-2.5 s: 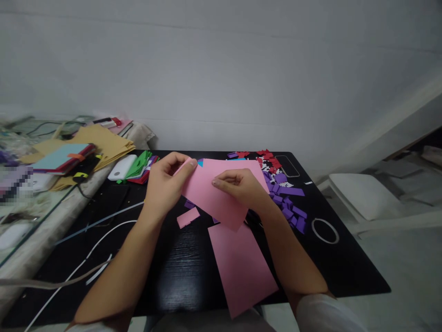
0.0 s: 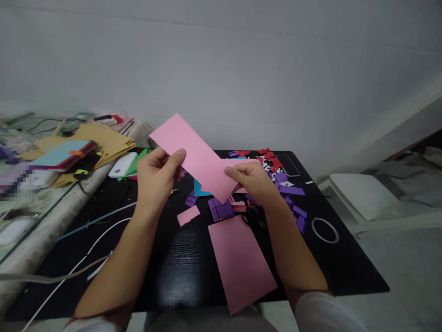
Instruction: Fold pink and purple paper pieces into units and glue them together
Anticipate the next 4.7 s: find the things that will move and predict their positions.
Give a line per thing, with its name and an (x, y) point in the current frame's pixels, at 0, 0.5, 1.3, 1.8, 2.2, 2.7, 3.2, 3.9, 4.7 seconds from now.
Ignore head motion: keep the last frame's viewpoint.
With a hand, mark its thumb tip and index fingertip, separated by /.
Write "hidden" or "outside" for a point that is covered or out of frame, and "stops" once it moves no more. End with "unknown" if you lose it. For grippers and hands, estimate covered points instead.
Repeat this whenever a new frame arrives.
pink paper strip: (196, 157) (208, 180) (206, 176) (205, 177) (212, 190) (214, 189) (210, 196) (213, 206) (182, 180)
left hand: (185, 151)/(183, 159) (202, 167)/(199, 173) (204, 167)/(201, 173) (202, 166)/(200, 172) (207, 176)/(207, 178) (210, 176)/(204, 185) (206, 169)/(202, 161) (203, 167)/(201, 171) (150, 146)/(153, 149)
right hand: (222, 168)/(229, 185) (249, 149)/(244, 179) (182, 202)/(197, 248) (242, 199)/(245, 218) (265, 158)/(256, 166) (233, 165)/(229, 160) (222, 174)/(217, 173) (220, 185)/(212, 188) (239, 205)/(231, 213)

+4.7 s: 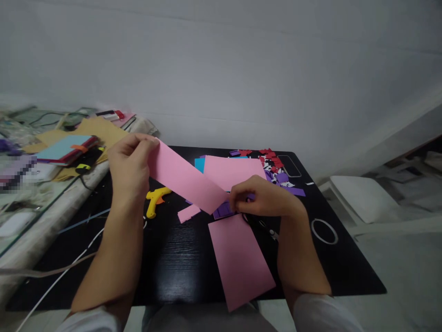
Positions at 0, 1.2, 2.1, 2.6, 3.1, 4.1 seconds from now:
pink paper strip: (185, 177) (201, 209) (217, 154) (212, 167) (214, 174) (209, 187)
left hand: (154, 142)/(157, 145) (208, 193)/(208, 197) (203, 153)/(200, 153) (215, 163)/(210, 157) (223, 172)/(215, 160) (229, 186)/(221, 163)
right hand: (241, 204)/(233, 211) (220, 199)/(224, 202) (231, 168)/(227, 170) (221, 175)/(221, 174) (231, 160)/(234, 166) (233, 159)/(238, 159)

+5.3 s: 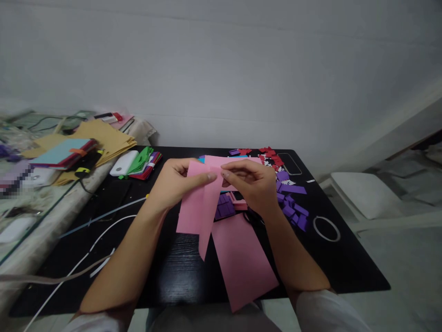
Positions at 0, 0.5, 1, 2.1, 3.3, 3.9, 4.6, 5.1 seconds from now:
pink paper strip: (200, 203) (195, 209) (193, 213) (193, 213) (199, 203) (202, 197) (222, 222) (218, 221)
left hand: (217, 175)/(209, 177) (215, 174)/(208, 176) (219, 182)/(211, 186) (220, 184)/(212, 187) (217, 173)/(215, 173) (217, 181)/(212, 186) (207, 236)/(200, 229) (201, 236)/(194, 212)
right hand: (220, 173)/(222, 169) (220, 178)/(222, 170) (220, 188)/(221, 177) (220, 188)/(223, 181) (226, 169)/(228, 172) (233, 162)/(233, 165) (261, 206)/(259, 207) (259, 215)/(258, 216)

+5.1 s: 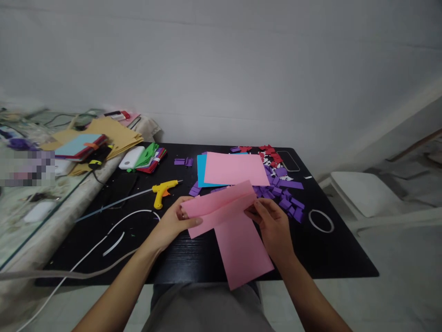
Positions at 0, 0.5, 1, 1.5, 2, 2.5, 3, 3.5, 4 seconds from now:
pink paper strip: (218, 207) (211, 200) (222, 191) (217, 184) (213, 183) (212, 183) (213, 183) (210, 187) (212, 182)
left hand: (203, 219)/(196, 201) (191, 185)/(180, 175) (231, 171)/(219, 159) (222, 159)/(219, 154) (217, 161)/(218, 154) (218, 165)/(221, 152) (217, 164)/(221, 153) (216, 160)/(215, 161) (211, 158)/(211, 160)
right hand: (255, 201)/(255, 203) (234, 236)/(233, 233) (224, 161)/(227, 151) (224, 154)/(227, 150) (226, 154)/(225, 150) (228, 154)/(226, 151) (227, 155)/(226, 151) (219, 158)/(220, 154) (217, 159)/(223, 150)

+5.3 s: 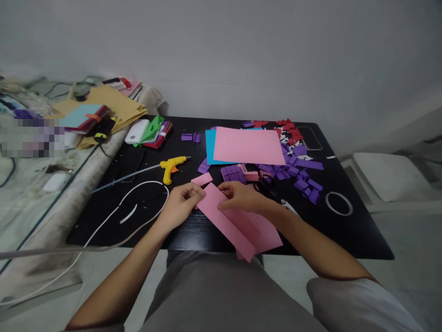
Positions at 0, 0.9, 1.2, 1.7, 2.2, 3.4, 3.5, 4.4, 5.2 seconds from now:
pink paper strip: (229, 220) (211, 226) (211, 238) (211, 236) (211, 236) (213, 234) (212, 228) (212, 236) (210, 234)
left hand: (208, 191)/(202, 199) (188, 237)/(192, 231) (197, 259)/(205, 251) (200, 255)/(205, 251) (201, 254)/(205, 251) (204, 252)/(205, 246) (204, 249)/(205, 242) (205, 252)/(212, 247) (181, 249)/(187, 236)
right hand: (217, 208)/(211, 196) (215, 248)/(207, 237) (217, 256)/(210, 248) (217, 255)/(211, 251) (216, 254)/(210, 252) (240, 249)/(236, 242) (234, 248)/(228, 240) (226, 253)/(220, 251) (225, 252)/(221, 248)

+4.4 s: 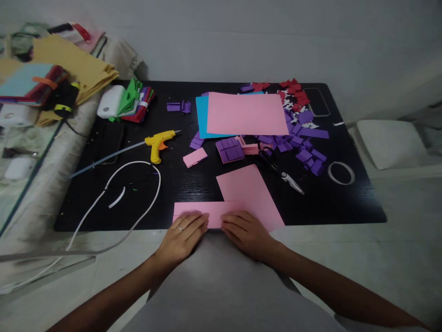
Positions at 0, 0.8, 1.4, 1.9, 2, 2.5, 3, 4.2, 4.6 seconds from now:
pink paper strip: (209, 213) (208, 212) (206, 213) (225, 146) (226, 135) (228, 107) (229, 116) (207, 120) (209, 124)
left hand: (203, 229)/(210, 223) (178, 228)/(183, 215) (179, 207)/(180, 202) (217, 126)/(202, 111) (216, 104)/(199, 92) (234, 85)/(220, 88) (236, 86)/(229, 85) (223, 68)/(221, 92) (223, 83)/(223, 97)
right hand: (225, 227)/(219, 226) (224, 227)/(219, 224) (230, 209)/(227, 210) (214, 138)/(217, 125) (216, 121)/(220, 110) (241, 78)/(242, 75) (235, 82)/(242, 83) (307, 67)/(283, 69) (241, 79)/(246, 71)

